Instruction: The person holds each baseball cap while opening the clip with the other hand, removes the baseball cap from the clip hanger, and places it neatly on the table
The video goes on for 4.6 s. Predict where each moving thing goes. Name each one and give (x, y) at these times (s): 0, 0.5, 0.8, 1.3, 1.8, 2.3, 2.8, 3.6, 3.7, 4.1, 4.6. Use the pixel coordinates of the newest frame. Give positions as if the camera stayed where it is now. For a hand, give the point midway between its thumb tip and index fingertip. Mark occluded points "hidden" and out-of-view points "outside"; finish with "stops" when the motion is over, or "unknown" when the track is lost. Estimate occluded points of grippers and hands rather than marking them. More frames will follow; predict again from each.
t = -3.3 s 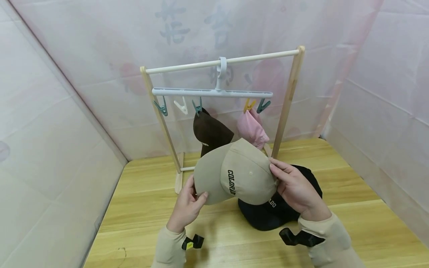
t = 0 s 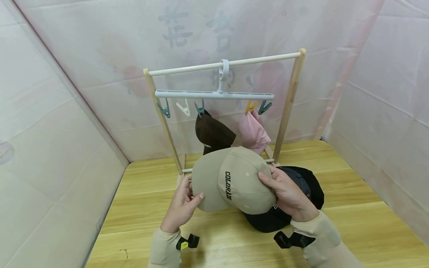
beige baseball cap: (233, 180) (233, 178) (233, 178) (235, 192) (234, 196) (233, 198) (230, 199) (233, 201) (233, 202) (238, 203) (249, 204)
left hand: (208, 186) (208, 185) (208, 185) (210, 192) (208, 198) (207, 201) (206, 203) (209, 204) (209, 204) (217, 208) (228, 214)
right hand: (262, 172) (265, 181) (265, 183) (266, 175) (265, 179) (264, 180) (265, 185) (264, 181) (265, 181) (268, 180) (273, 180)

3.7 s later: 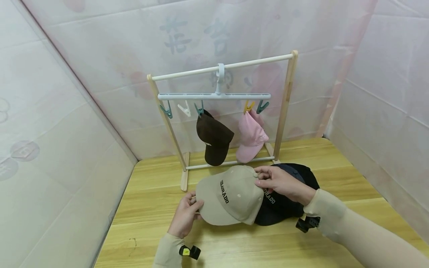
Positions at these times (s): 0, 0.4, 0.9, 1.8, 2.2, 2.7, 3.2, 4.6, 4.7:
beige baseball cap: (230, 196) (236, 197) (246, 199) (249, 201) stops
left hand: (209, 198) (216, 202) (228, 208) (229, 207) (229, 207) (222, 200) (226, 183) (253, 111) (252, 109)
right hand: (260, 177) (264, 175) (269, 176) (274, 178) (275, 178) (276, 170) (277, 159) (262, 109) (262, 108)

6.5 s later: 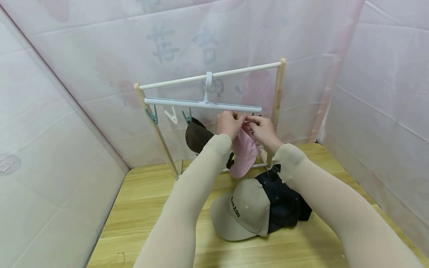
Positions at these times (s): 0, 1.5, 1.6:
right hand: (255, 120) (250, 138) (250, 138)

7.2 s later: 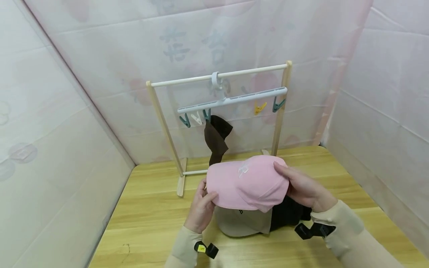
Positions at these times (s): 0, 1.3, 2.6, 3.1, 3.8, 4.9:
pink baseball cap: (248, 183) (236, 193) (229, 186) (229, 187) (222, 196) (230, 208)
left hand: (223, 184) (217, 198) (212, 196) (212, 198) (208, 206) (211, 214)
right hand: (278, 169) (264, 178) (259, 170) (256, 169) (252, 171) (256, 186)

